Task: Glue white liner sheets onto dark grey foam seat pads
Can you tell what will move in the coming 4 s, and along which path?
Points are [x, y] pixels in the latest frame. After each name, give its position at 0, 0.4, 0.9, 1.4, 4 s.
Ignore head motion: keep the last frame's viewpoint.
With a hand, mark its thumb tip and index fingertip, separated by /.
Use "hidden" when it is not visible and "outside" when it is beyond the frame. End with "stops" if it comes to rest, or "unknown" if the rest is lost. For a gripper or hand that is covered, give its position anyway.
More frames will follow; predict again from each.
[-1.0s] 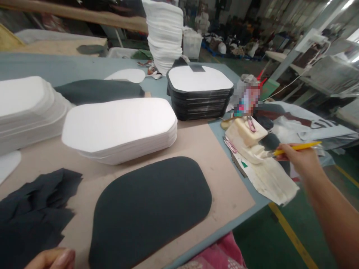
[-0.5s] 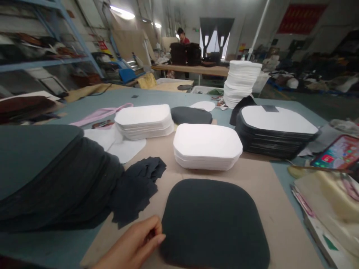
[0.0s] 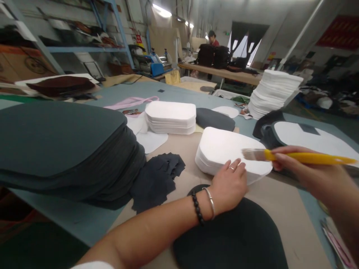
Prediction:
yellow-handled glue brush: [297, 158] [221, 136] [224, 112] [263, 124] outside
white liner sheet: [233, 148] [233, 148] [233, 148] [233, 148] [227, 143]
left hand: [248, 189]/[245, 174] [246, 187]/[243, 170] [245, 185]/[243, 170] [248, 188]/[244, 171] [273, 174]/[264, 155]
right hand: [263, 153]/[260, 152] [210, 139]/[214, 140] [216, 115]/[218, 115] [255, 127]/[256, 127] [343, 216]/[329, 208]

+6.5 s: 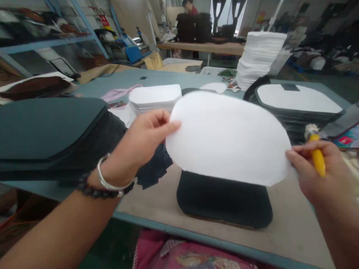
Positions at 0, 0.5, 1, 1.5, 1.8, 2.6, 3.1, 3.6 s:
yellow-handled glue brush: [316, 151] [291, 198] [283, 195] [282, 193] [282, 189] stops
white liner sheet: [229, 139] [226, 192] [224, 190] [226, 191] [228, 187] [222, 185] [222, 185] [220, 188]
left hand: [181, 125]/[172, 128] [185, 180]/[179, 189] [187, 176]/[180, 186] [186, 177]/[181, 185] [187, 178]/[182, 185] [190, 179]/[183, 183] [188, 179]/[182, 182] [187, 177]/[180, 183]
right hand: [285, 154]/[304, 150] [271, 203]/[276, 202] [265, 199]/[272, 199] [264, 202]/[271, 199] [265, 198]/[275, 198] [265, 193]/[271, 188] [265, 193]/[270, 184] [264, 194]/[267, 192]

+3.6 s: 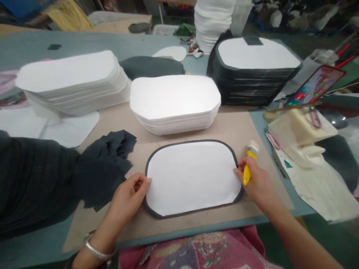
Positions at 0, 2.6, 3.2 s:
yellow-handled glue brush: [250, 162] hidden [214, 159]
white liner sheet: [193, 178] [192, 186] [192, 186]
small dark fabric patch: hidden [98, 181] [188, 168]
left hand: [152, 179]/[147, 187] [86, 187]/[92, 187] [182, 164]/[179, 170]

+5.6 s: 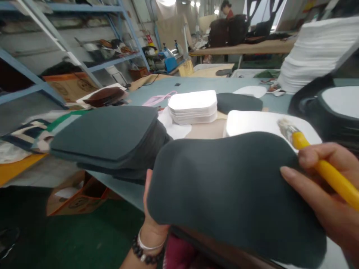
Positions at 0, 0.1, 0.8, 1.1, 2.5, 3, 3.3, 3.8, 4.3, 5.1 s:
yellow-handled glue brush: [320, 163] outside outside outside hidden hidden hidden [256, 117] [254, 89] [314, 93]
dark grey foam pad: [233, 196] [262, 218] [279, 214] [278, 214] [267, 197] stops
right hand: [281, 172]/[293, 165] [321, 215]/[333, 210] [340, 241]/[347, 239] [338, 239]/[346, 238] unknown

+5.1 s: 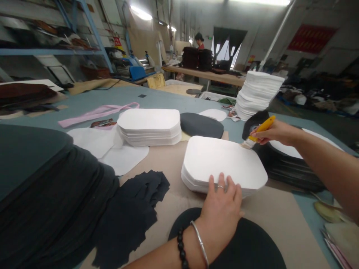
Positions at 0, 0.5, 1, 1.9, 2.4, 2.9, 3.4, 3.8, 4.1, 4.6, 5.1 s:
yellow-handled glue brush: [259, 132] [284, 168] [227, 172] [288, 159] outside [262, 164] [256, 169] [345, 209] outside outside outside
white liner sheet: [224, 161] [224, 161] [224, 161] [224, 161] [218, 155] [222, 152] [239, 80] [285, 108] [260, 260] outside outside
left hand: [243, 211]/[239, 185] [242, 197]/[234, 189] [240, 143]/[229, 162] [238, 176]/[234, 176] [269, 162]/[260, 154] [228, 127]/[231, 128] unknown
right hand: [251, 136]/[252, 135] [275, 168]/[278, 174] [216, 179]/[216, 175] [280, 161]/[281, 167] outside/[345, 227] [251, 175]/[250, 170] [238, 175]/[243, 173] [301, 193]/[304, 184] outside outside outside

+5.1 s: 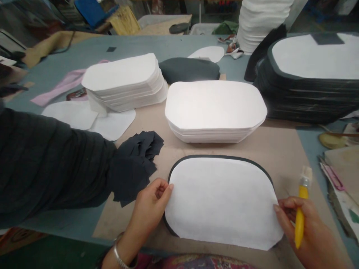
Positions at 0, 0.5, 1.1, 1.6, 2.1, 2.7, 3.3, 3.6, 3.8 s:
yellow-handled glue brush: [302, 207] [295, 203] [298, 205] [302, 206] [302, 202] [298, 202] [287, 199] [271, 183] [249, 179]
left hand: [173, 186]/[168, 195] [173, 185]/[167, 193] [176, 185]/[170, 191] [175, 188]/[171, 192] [176, 187]/[171, 193] [177, 187]/[172, 190] [222, 200]/[223, 176] [219, 200]/[222, 176] [222, 203]/[222, 176]
right hand: [275, 208]/[285, 205] [273, 207]/[278, 205] [276, 208]/[282, 207] [276, 207]/[289, 207] [278, 206]/[286, 203] [279, 206]/[280, 202] [274, 205]/[272, 202] [254, 193]/[255, 189] [231, 187]/[236, 185]

